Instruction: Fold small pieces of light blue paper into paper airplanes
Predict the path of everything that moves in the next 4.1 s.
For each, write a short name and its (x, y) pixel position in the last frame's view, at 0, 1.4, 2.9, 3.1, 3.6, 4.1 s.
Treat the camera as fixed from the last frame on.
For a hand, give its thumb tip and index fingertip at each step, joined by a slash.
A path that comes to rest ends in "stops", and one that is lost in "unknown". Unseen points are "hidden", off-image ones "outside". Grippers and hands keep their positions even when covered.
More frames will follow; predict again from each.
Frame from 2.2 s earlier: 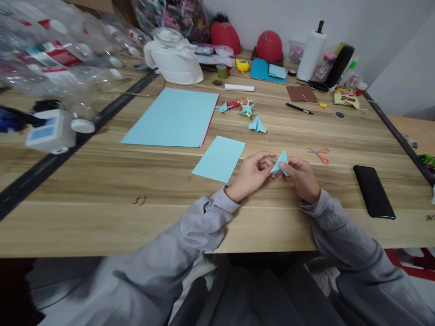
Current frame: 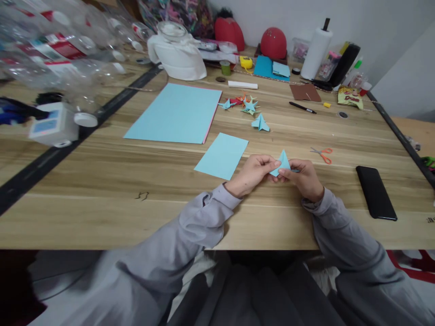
left hand: (288, 163)/(279, 172) (289, 167)/(283, 173) (284, 159)/(275, 167) (282, 157)/(273, 164) (283, 156)/(275, 162) (283, 164)/(277, 157)
right hand: (277, 171)/(280, 177) (284, 160)/(286, 175) (279, 163)/(279, 173) (283, 160)/(281, 169) (282, 160)/(283, 171) (284, 156)/(285, 169)

